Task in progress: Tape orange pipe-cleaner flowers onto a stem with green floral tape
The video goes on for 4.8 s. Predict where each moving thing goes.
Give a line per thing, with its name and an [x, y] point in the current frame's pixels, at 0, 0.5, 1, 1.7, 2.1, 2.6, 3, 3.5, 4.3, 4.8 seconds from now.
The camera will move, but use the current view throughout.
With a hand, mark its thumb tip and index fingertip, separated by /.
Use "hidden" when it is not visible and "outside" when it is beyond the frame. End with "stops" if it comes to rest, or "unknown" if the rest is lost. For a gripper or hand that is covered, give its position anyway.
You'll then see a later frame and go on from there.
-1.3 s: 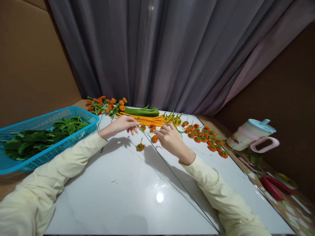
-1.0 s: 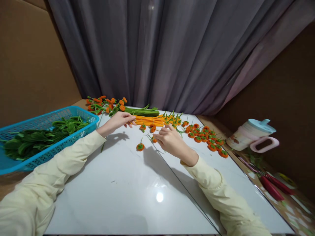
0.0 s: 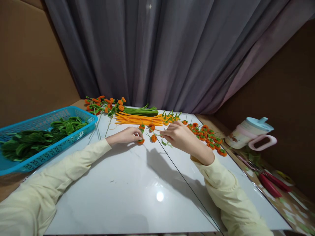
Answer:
thin green stem wire: [181, 175] [181, 178] [181, 179] [180, 178] [180, 178] [179, 178] [179, 176] [179, 181] [179, 182] [177, 182]
light green floral tape strip: [164, 142] [164, 143] [165, 150] [166, 159] [163, 150] [156, 144] [151, 139] [149, 139] [146, 166] [159, 171]
left hand: [142, 138]/[143, 138] [149, 141]/[152, 136] [150, 140]/[148, 141] [151, 141]/[149, 141] [150, 140]/[149, 141] [150, 141]/[148, 143] [149, 138]/[145, 144] [149, 141]/[147, 146] [149, 137]/[152, 139] [148, 138]/[147, 141]

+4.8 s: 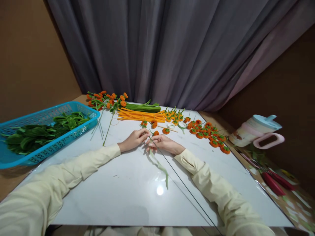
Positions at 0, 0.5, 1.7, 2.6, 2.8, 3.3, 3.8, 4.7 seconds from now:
thin green stem wire: [179, 178] [179, 179] [179, 179] [177, 178] [177, 178] [177, 179] [174, 178] [168, 178]
light green floral tape strip: [160, 167] [161, 154] [146, 137] [141, 156] [147, 155] [144, 151] [144, 162] hidden
right hand: [150, 145]/[146, 145] [152, 138]/[150, 137] [147, 151]/[139, 149] [155, 141]/[151, 132] [158, 139]/[153, 132] [143, 174]/[134, 170] [152, 140]/[151, 133] [149, 144]/[143, 139]

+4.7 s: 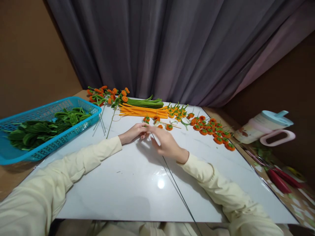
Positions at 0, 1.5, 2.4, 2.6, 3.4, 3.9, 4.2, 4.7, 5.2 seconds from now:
thin green stem wire: [172, 175] [180, 173] [177, 173] [180, 173] [185, 174] [183, 175] stops
left hand: [151, 130]/[151, 130] [147, 129]/[147, 130] [148, 129]/[149, 131] [147, 129]/[148, 130] [144, 127]/[145, 128] [146, 130]/[147, 131] [149, 130]/[150, 132] [150, 132]/[151, 134] [151, 128]/[153, 130]
right hand: [152, 141]/[146, 136] [154, 132]/[151, 139] [153, 131]/[158, 136] stops

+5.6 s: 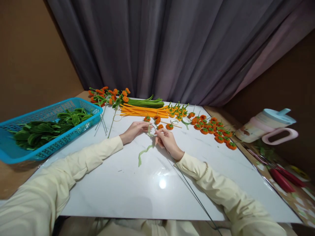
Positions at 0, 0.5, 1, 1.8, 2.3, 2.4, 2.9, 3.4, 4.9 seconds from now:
thin green stem wire: [183, 173] [181, 173] [185, 173] [180, 173] [179, 174] [180, 173] [185, 174] [190, 173] [182, 174]
left hand: [150, 125]/[153, 125] [151, 125]/[153, 127] [150, 125]/[151, 128] [149, 126]/[151, 128] [150, 128]/[151, 130] [149, 127]/[151, 129] [147, 124]/[150, 125] [148, 124]/[149, 125] [149, 129]/[149, 132]
right hand: [155, 129]/[158, 134] [156, 129]/[158, 134] [152, 132]/[154, 137] [156, 128]/[158, 134] [156, 128]/[158, 134] [156, 129]/[157, 135] [153, 131]/[155, 138] [152, 134]/[151, 140] [157, 127]/[158, 132]

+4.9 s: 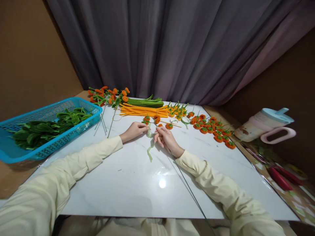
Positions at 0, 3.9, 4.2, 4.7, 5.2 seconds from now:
thin green stem wire: [181, 173] [176, 147] [170, 138] [168, 140] [174, 141]
leafy sprig of orange flowers: [118, 101] [118, 101] [118, 105] [130, 98] [145, 122]

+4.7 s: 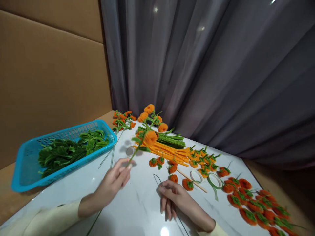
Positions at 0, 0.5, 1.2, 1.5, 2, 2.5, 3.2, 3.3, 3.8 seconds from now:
thin green stem wire: [179, 220] [188, 232] [189, 233] [190, 234] [190, 235] [191, 235] [191, 235] outside [189, 233]
leafy sprig of orange flowers: [146, 134] [156, 168] [155, 167] [156, 163] [153, 163] [152, 164] [151, 162] [149, 161] [141, 159]
left hand: [131, 166]/[133, 163] [130, 195]/[135, 198] [131, 190]/[135, 199] [131, 190]/[132, 202] [129, 190]/[132, 201] [130, 189]/[132, 202] [128, 193]/[130, 198] [127, 192]/[127, 196] [127, 184]/[127, 189]

